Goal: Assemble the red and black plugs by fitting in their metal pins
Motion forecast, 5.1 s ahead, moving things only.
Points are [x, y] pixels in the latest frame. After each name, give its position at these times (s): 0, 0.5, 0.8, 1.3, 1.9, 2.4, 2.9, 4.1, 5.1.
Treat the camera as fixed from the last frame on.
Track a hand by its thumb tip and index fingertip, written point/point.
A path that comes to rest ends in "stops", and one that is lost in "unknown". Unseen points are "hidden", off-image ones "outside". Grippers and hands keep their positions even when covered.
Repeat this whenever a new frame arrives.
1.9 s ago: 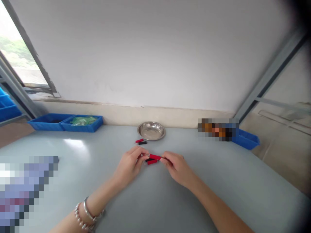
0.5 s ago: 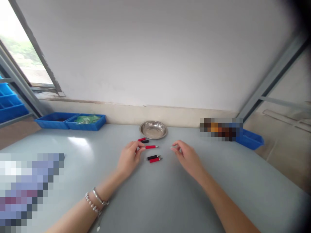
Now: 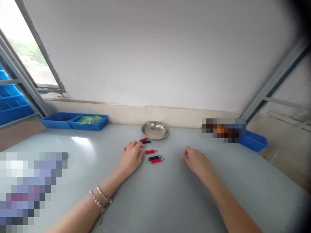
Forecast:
black plug: [146, 142] [148, 145] [148, 144] [150, 146] [151, 147] [152, 149] [162, 154] stops
left hand: [143, 150]/[145, 149] [145, 148]/[146, 149] [145, 149]/[147, 151] [144, 148]/[147, 146] [146, 151]/[150, 153] [145, 153]/[149, 152] [153, 156]/[156, 156] [153, 155]/[153, 155] [154, 154]/[154, 154]
right hand: [185, 156]/[185, 157] [183, 158]/[184, 159] [184, 159]/[184, 159] [185, 159]/[183, 161] [186, 159]/[183, 160] [185, 159]/[180, 158] [170, 151]/[168, 151] [167, 155]/[166, 153] [168, 154]/[166, 154]

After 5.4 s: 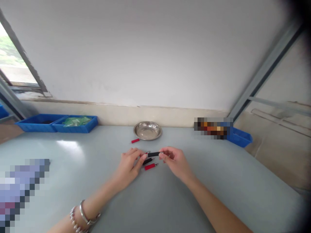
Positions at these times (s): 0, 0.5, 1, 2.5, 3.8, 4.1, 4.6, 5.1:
left hand: [146, 156]/[147, 162] [147, 156]/[146, 162] [147, 159]/[147, 161] [146, 155]/[143, 168] [146, 156]/[146, 159] stops
right hand: [160, 155]/[158, 155] [160, 154]/[159, 155] [160, 152]/[164, 163] [159, 154]/[157, 157] [159, 154]/[162, 162] stops

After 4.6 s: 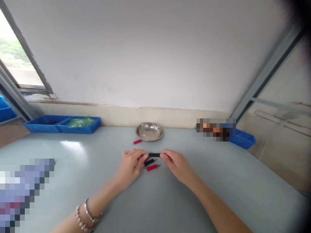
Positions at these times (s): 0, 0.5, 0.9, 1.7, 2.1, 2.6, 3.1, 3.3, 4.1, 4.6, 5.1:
black plug: [154, 155] [155, 154] [155, 155] [149, 150] [142, 154] [144, 154] [144, 154] [144, 154] [144, 154] [144, 154] hidden
red plug: [138, 142] [138, 142] [138, 142] [138, 142] [138, 142] [138, 143] [136, 147] [136, 148] [147, 149] [152, 154] [152, 154]
left hand: [147, 156]/[147, 160] [147, 156]/[147, 160] [147, 156]/[148, 159] [142, 152]/[143, 152] [138, 152]/[137, 149] [136, 147]/[138, 147] [134, 150]/[134, 151] [133, 150]/[132, 149] [142, 152]/[141, 154] [146, 156]/[145, 159] [146, 156]/[146, 159]
right hand: [161, 155]/[163, 162] [161, 156]/[164, 163] [161, 156]/[169, 166] [167, 149]/[167, 157] [175, 144]/[173, 150] [173, 144]/[172, 152] [178, 155]/[178, 155] [177, 158]/[177, 159] [177, 155]/[178, 154] [176, 155]/[180, 160] [164, 153]/[165, 158]

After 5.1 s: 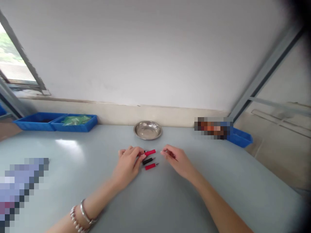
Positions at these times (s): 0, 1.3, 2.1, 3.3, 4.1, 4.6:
right hand: [162, 152]/[164, 157] [160, 156]/[158, 157] [160, 156]/[164, 166] [158, 158]/[160, 161] stops

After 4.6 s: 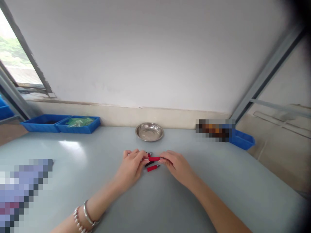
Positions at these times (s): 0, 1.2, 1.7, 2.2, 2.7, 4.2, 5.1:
red plug: [154, 159] [141, 152] stops
red plug: [152, 168] [152, 168] [152, 169] [154, 163] [153, 160] stops
left hand: [146, 159]/[147, 162] [135, 153]/[135, 156] [136, 153]/[137, 156] [147, 156]/[144, 161] [148, 158]/[147, 164] [147, 157]/[144, 165] [147, 153]/[141, 170]
right hand: [160, 159]/[160, 164] [160, 163]/[158, 160] [160, 170]/[158, 169] [161, 164]/[159, 165] [158, 161]/[159, 163] [160, 157]/[162, 168] [161, 159]/[158, 160]

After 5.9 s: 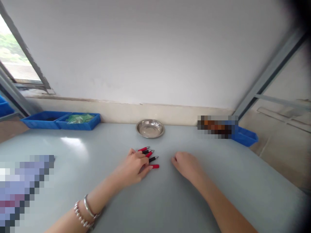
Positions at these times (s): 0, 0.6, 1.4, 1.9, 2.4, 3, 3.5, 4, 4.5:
red plug: [143, 150] [143, 150] [143, 150] [144, 150] [150, 147] [153, 149] stops
red plug: [154, 166] [154, 168] [154, 168] [153, 168] [154, 169] [156, 176] [155, 176] [153, 170] [153, 170]
black plug: [151, 160] [151, 160] [151, 160] [151, 160] [152, 164] [155, 169] [154, 168] [153, 163] [153, 164]
left hand: [152, 166]/[146, 172] [152, 170]/[147, 169] [134, 150]/[134, 151] [136, 152]/[135, 154] [141, 149]/[141, 151] [143, 150]/[144, 152] stops
right hand: [174, 158]/[177, 165] [172, 156]/[176, 162] [158, 173]/[164, 175] [158, 170]/[163, 175] [156, 161]/[166, 170] [156, 163]/[164, 172] [159, 178]/[161, 177] [159, 170]/[163, 171] [159, 155]/[164, 165]

